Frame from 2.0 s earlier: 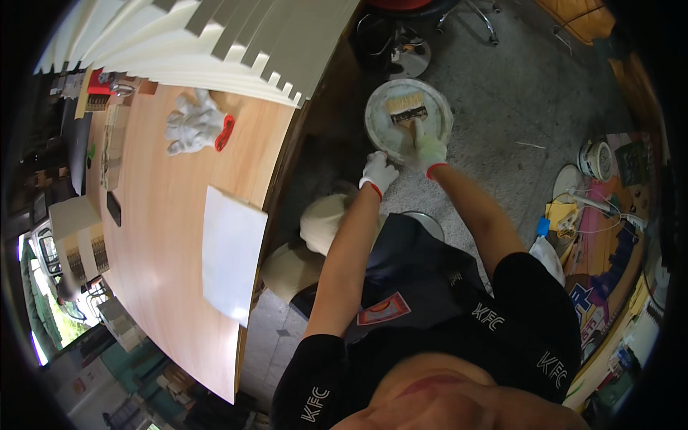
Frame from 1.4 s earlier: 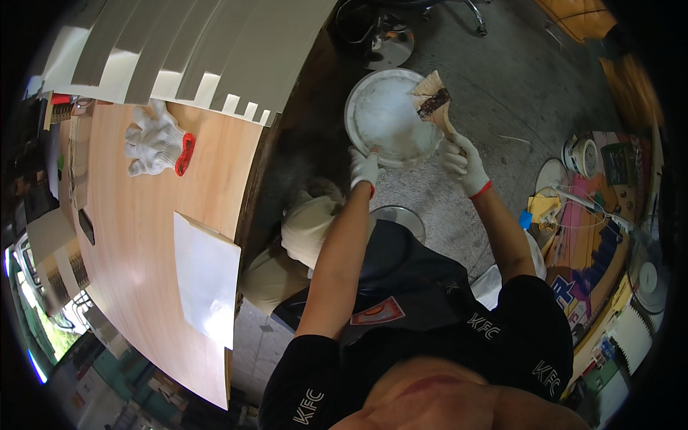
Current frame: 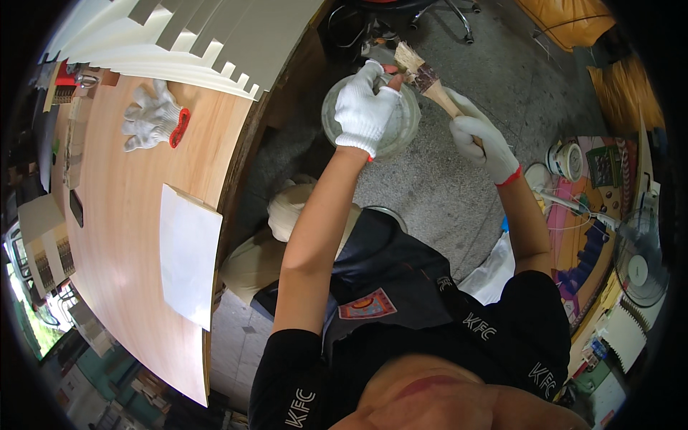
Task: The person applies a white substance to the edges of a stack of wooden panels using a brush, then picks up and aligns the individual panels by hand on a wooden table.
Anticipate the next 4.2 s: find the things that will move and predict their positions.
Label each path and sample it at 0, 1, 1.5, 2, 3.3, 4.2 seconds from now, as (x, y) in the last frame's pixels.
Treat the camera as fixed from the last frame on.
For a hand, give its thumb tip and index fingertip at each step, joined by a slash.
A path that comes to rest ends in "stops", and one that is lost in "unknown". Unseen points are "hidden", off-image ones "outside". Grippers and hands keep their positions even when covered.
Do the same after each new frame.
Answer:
wide wooden-handled brush: (426, 80) (443, 73) (445, 87) (423, 129) (424, 103) (366, 126)
round white bucket lid: (371, 114) (371, 114) (371, 114) (371, 114) (367, 122) (408, 189)
thin strip of dried glue: (398, 69) (406, 77) (340, 96) hidden hidden hidden
left hand: (396, 81)/(388, 78) (381, 84)/(373, 84) (330, 93)/(333, 94) (262, 100)/(266, 100) (331, 137)/(323, 129) (382, 184)/(369, 167)
right hand: (456, 118)/(442, 93) (472, 117)/(461, 92) (467, 122)/(457, 103) (441, 157)/(435, 146) (441, 132)/(432, 123) (383, 130)/(383, 127)

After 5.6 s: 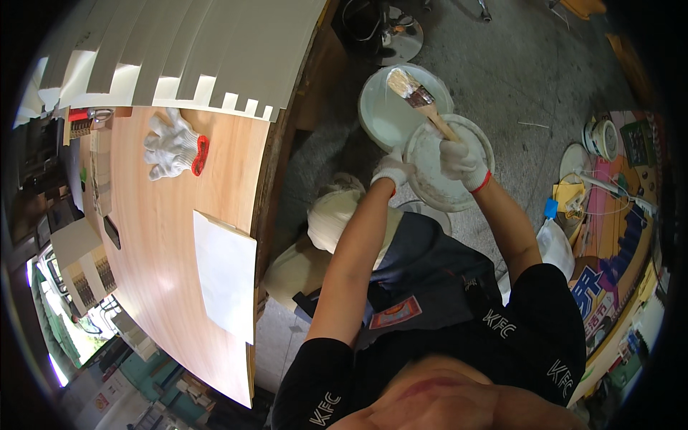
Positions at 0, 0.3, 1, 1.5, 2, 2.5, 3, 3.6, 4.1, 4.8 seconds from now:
wide wooden-handled brush: (420, 99) (413, 101) (432, 101) (455, 11) hidden hidden hidden hidden (68, 40) hidden
round white bucket lid: (449, 163) (448, 158) (403, 110) (407, 105) stops
left hand: (412, 168)/(400, 153) (412, 165)/(399, 148) (369, 125)/(361, 126) (325, 296)/(318, 268) unknown
right hand: (447, 129)/(422, 125) (437, 135)/(412, 133) (464, 129)/(444, 124) (500, 66)/(465, 45) unknown

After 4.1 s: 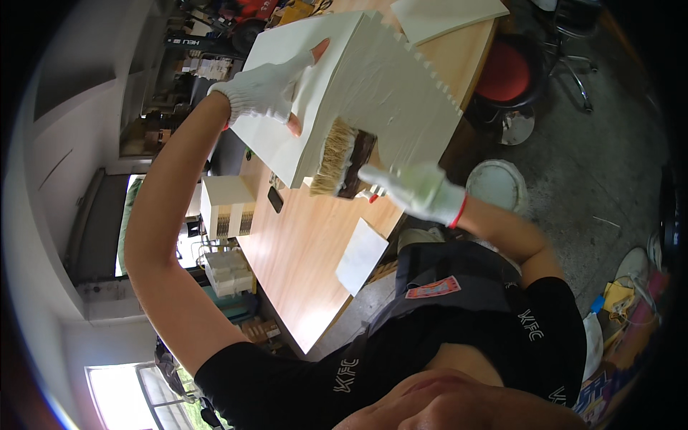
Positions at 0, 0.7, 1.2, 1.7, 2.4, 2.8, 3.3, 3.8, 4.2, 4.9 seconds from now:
wide wooden-handled brush: (357, 163) (385, 68) (387, 72) (389, 100) (335, 227) (333, 213) (360, 165) (363, 174) (402, 68) (397, 173)
right hand: (385, 181)/(363, 167) (417, 92)/(398, 68) (414, 110)/(404, 78) (403, 155)/(404, 116) (363, 242)/(345, 219) (363, 233)/(345, 205) (385, 198)/(372, 181) (408, 181)/(376, 185) (430, 110)/(421, 77) (439, 174)/(412, 167)

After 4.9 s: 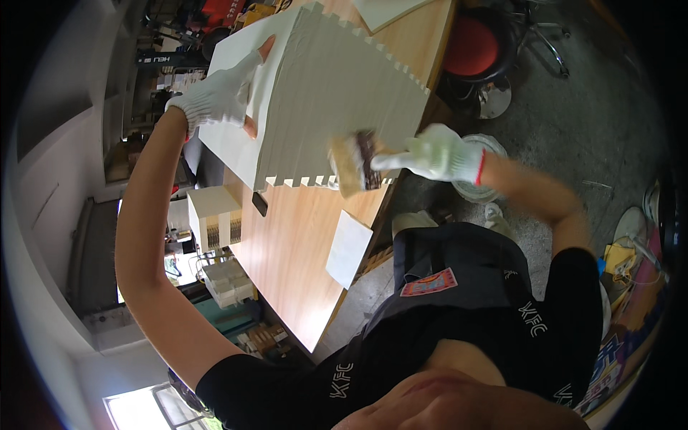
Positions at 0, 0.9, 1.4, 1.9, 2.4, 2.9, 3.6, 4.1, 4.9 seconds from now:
wide wooden-handled brush: (368, 160) (381, 104) (329, 171) (364, 26) (375, 15) (296, 195) (321, 234) (333, 219) (338, 128)
left hand: (247, 137)/(270, 41) (242, 133)/(268, 42) (244, 135)/(266, 41) (252, 131)/(273, 36) (249, 128)/(272, 37) (250, 122)/(273, 35) (251, 131)/(271, 39) (240, 130)/(268, 40) (236, 127)/(264, 42)
right hand: (411, 156)/(382, 152) (388, 164)/(390, 136) (371, 153)/(331, 173) (402, 28)/(362, 36) (420, 25)/(380, 9) (333, 237)/(314, 210) (364, 255)/(333, 228) (362, 248)/(345, 215) (386, 116)/(358, 134)

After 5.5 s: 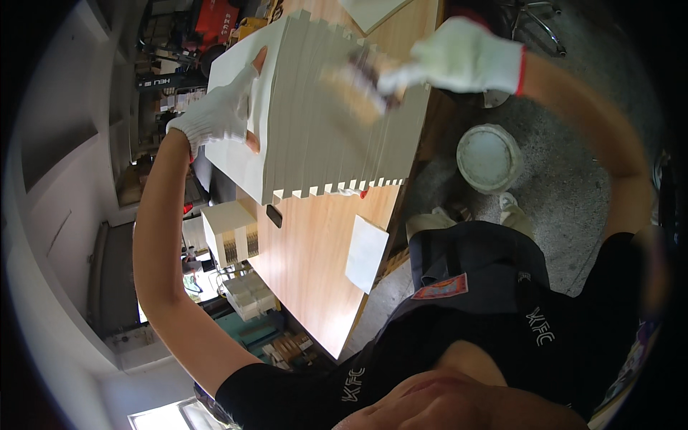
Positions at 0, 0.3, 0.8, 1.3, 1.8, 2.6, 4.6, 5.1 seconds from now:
wide wooden-handled brush: (370, 80) (352, 49) (314, 169) (382, 12) (376, 55) (393, 41) (532, 163) (480, 145)
left hand: (248, 149)/(260, 50) (249, 145)/(263, 48) (249, 152)/(258, 53) (247, 146)/(261, 49) (250, 150)/(262, 49) (227, 148)/(226, 135) (419, 214)/(419, 212) (298, 218)/(304, 204)
right hand: (415, 71)/(385, 85) (393, 41)/(395, 45) (349, 151)/(329, 168) (421, 8)/(392, 17) (425, 42)/(409, 56) (420, 106)/(391, 80) (542, 194)/(536, 195) (487, 166)/(488, 143)

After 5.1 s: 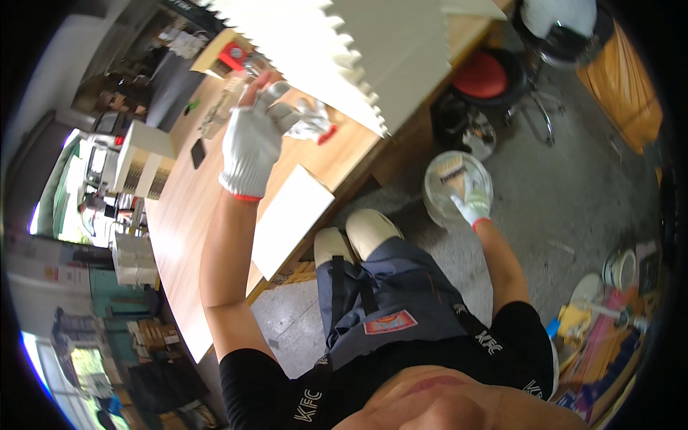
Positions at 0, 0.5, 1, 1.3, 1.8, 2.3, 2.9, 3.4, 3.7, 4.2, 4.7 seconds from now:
cream rectangular panel: hidden outside outside (276, 37) (256, 181) (270, 195) stops
left hand: (248, 84)/(267, 76) outside outside (173, 7)/(186, 7) (216, 219)/(225, 208) (244, 232)/(248, 223) (280, 265)/(259, 260) (277, 264)/(259, 261) (278, 264)/(260, 262) (279, 263)/(258, 257) (278, 263)/(254, 254)
right hand: (456, 195)/(466, 170) (443, 212)/(447, 194) (416, 222)/(413, 209) (355, 180)/(342, 173) (283, 137)/(285, 121) (299, 158)/(312, 156) (329, 191)/(324, 154) stops

